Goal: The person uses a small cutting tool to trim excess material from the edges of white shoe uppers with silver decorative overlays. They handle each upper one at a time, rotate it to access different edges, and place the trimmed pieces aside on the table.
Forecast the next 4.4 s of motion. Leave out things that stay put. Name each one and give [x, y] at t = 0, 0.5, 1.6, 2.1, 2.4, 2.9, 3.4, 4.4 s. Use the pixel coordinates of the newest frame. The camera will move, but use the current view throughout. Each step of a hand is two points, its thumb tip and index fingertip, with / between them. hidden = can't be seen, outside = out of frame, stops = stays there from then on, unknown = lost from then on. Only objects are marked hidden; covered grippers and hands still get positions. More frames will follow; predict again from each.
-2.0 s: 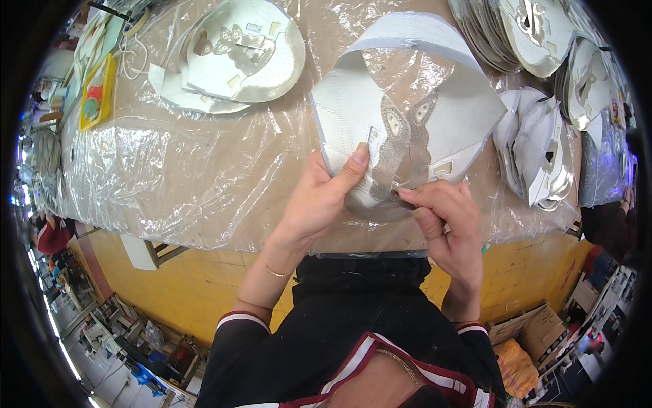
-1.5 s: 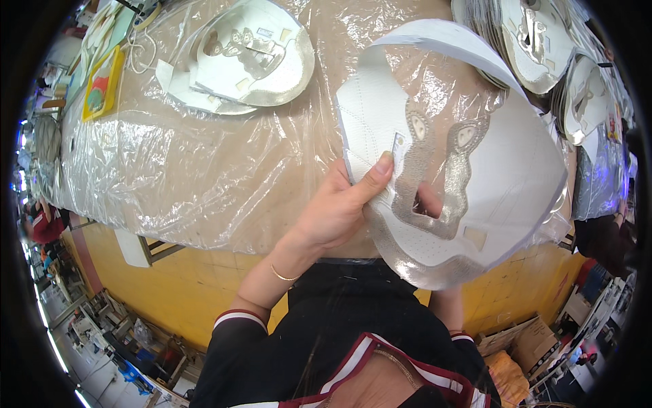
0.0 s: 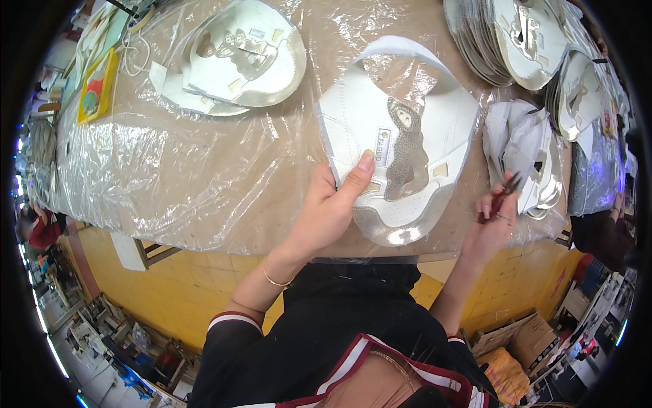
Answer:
white shoe upper with silver trim: [399, 143] [393, 172] [389, 173] [386, 172] stops
small dark thread snips: [502, 196] [417, 182] [400, 174] [392, 169] [389, 168] [398, 167] [382, 176] [378, 172]
left hand: [369, 158]/[385, 151] [368, 180]/[372, 176] [370, 163]/[365, 159] [367, 162]/[363, 158] [367, 166]/[363, 162] [363, 161]/[359, 157] [361, 162]/[357, 151] [342, 138]/[338, 150]
right hand: [513, 192]/[499, 171] [410, 193]/[417, 165] [395, 184]/[403, 162] [390, 180]/[397, 156] [386, 178]/[394, 155] [389, 178]/[400, 155] [383, 187]/[388, 162] [380, 181]/[382, 166]

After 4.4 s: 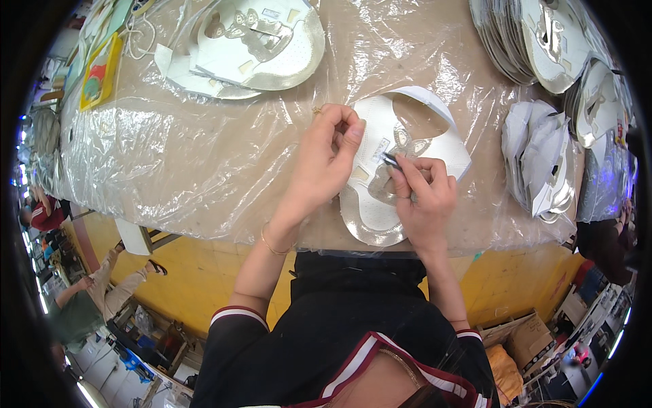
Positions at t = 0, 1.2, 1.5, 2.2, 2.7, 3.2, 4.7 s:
white shoe upper with silver trim: [400, 163] [405, 166] [407, 164] [407, 162] [408, 162] [404, 167] [431, 151]
small dark thread snips: [394, 163] [406, 172] [405, 172] [380, 177] [381, 175] [483, 189] [456, 203]
left hand: [359, 126]/[354, 138] [371, 174]/[367, 143] [376, 168]/[368, 163] [368, 162]/[359, 157] [368, 160]/[359, 156] [343, 129]/[333, 123] [387, 181]/[394, 163]
right hand: [396, 173]/[399, 158] [398, 180]/[407, 154] [399, 183]/[406, 157] [382, 188]/[384, 167] [384, 186]/[385, 167] [464, 166]/[493, 150] [449, 199]/[446, 161]

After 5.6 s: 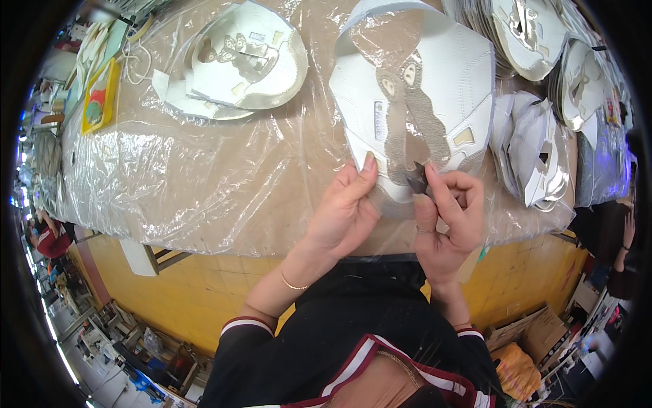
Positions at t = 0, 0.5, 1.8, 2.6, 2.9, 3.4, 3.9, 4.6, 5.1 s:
white shoe upper with silver trim: [410, 110] [434, 84] [455, 57] [453, 68] [446, 103] [448, 124] [445, 127] [445, 132] [428, 122]
small dark thread snips: [420, 181] [445, 164] [526, 127] [482, 102] [483, 100] [467, 112] [478, 112] [461, 130] [527, 156]
left hand: [364, 159]/[391, 150] [392, 145]/[418, 131] [429, 56]/[412, 36] [431, 82]/[423, 61] [428, 95]/[420, 95] [435, 117]/[421, 117] [431, 124]/[423, 119] [431, 132]/[420, 115] [383, 107]/[384, 88]
right hand: [417, 195]/[425, 167] [439, 178]/[451, 152] [513, 111]/[539, 90] [472, 114]/[485, 80] [479, 126]/[492, 84] [463, 132]/[476, 95] [482, 132]/[487, 101] [461, 145]/[451, 118] [504, 137]/[518, 117]

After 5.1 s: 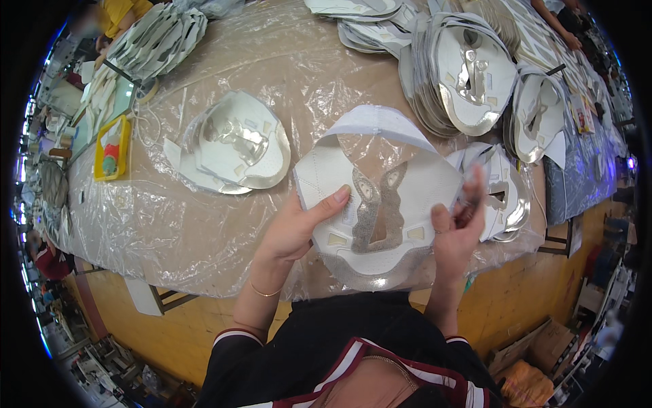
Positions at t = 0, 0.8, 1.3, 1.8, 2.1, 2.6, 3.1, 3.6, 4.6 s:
white shoe upper with silver trim: [377, 198] [373, 201] [365, 255] [345, 263] [342, 265] [354, 272] [397, 231] [498, 179] [517, 209]
small dark thread snips: [464, 209] [463, 207] [428, 232] [408, 237] [402, 238] [428, 208] [475, 245] [492, 224] [515, 190]
left hand: [342, 193]/[345, 173] [322, 200]/[336, 174] [372, 229]/[383, 199] [360, 236]/[383, 218] [363, 238]/[377, 220] [361, 228]/[371, 211] [364, 213]/[368, 204] [300, 199]/[304, 191] [514, 178]/[506, 152]
right hand: [439, 200]/[458, 176] [433, 197]/[427, 198] [393, 229]/[396, 206] [408, 253]/[402, 217] [402, 256]/[396, 222] [413, 232]/[415, 192] [450, 237]/[454, 220] [521, 181]/[532, 169] [504, 187]/[514, 183]

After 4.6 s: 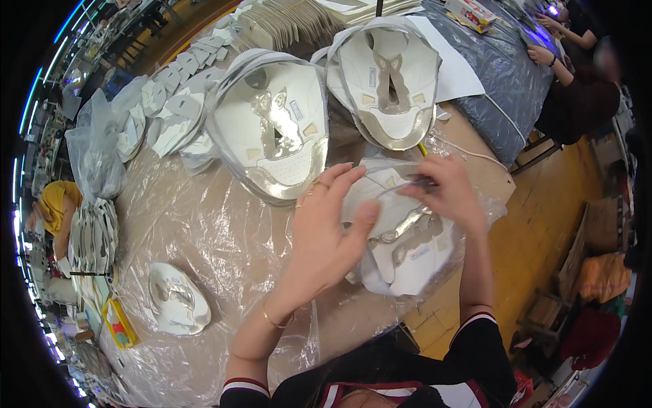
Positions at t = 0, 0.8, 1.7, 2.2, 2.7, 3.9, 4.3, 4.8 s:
white shoe upper with silver trim: [407, 233] [414, 241] [416, 244] [417, 244] [413, 246] [418, 242] [419, 242] [412, 239]
small dark thread snips: [424, 183] [421, 192] [423, 188] [407, 197] [409, 196] [441, 184] [427, 189] [443, 140]
left hand: [376, 205]/[359, 174] [380, 236]/[378, 208] [372, 242]/[387, 218] [372, 239]/[387, 216] [382, 237]/[385, 215] [384, 239]/[389, 229] [383, 239]/[390, 228] [378, 222]/[375, 201]
right hand: [406, 192]/[418, 175] [423, 201]/[421, 181] [426, 196]/[419, 181] [415, 202]/[409, 193] [418, 201]/[412, 191] [446, 191]/[438, 181] [433, 190]/[431, 184] [446, 155]/[437, 144]

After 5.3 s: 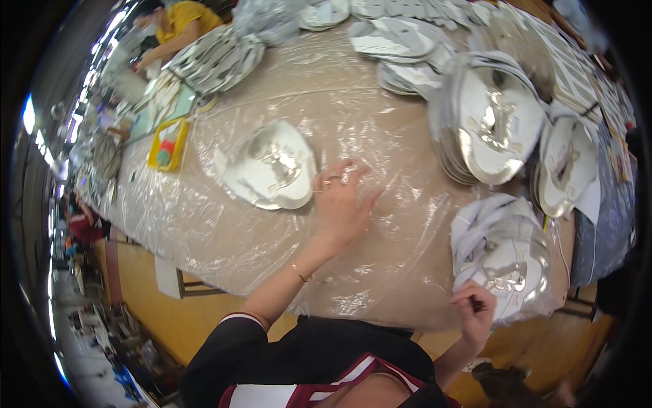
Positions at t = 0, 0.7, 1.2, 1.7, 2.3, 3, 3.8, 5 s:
white shoe upper with silver trim: [277, 163] [342, 199] [323, 199] [333, 211] [342, 218] [334, 198] [338, 215] [360, 234]
small dark thread snips: [476, 303] [414, 218] [399, 233] [404, 237] [410, 228] [367, 263] [364, 266] [387, 253]
left hand: [372, 190]/[365, 174] [341, 261]/[298, 226] [310, 235]/[311, 206] [323, 252]/[329, 228] [328, 256]/[334, 230] [294, 221]/[332, 203] [313, 231]/[349, 214] [335, 253]/[356, 242]
right hand: [457, 297]/[455, 297] [384, 216]/[384, 215] [398, 244]/[394, 210] [401, 242]/[398, 220] [410, 234]/[406, 212] [371, 270]/[372, 244] [359, 271]/[355, 255] [382, 262]/[391, 234]

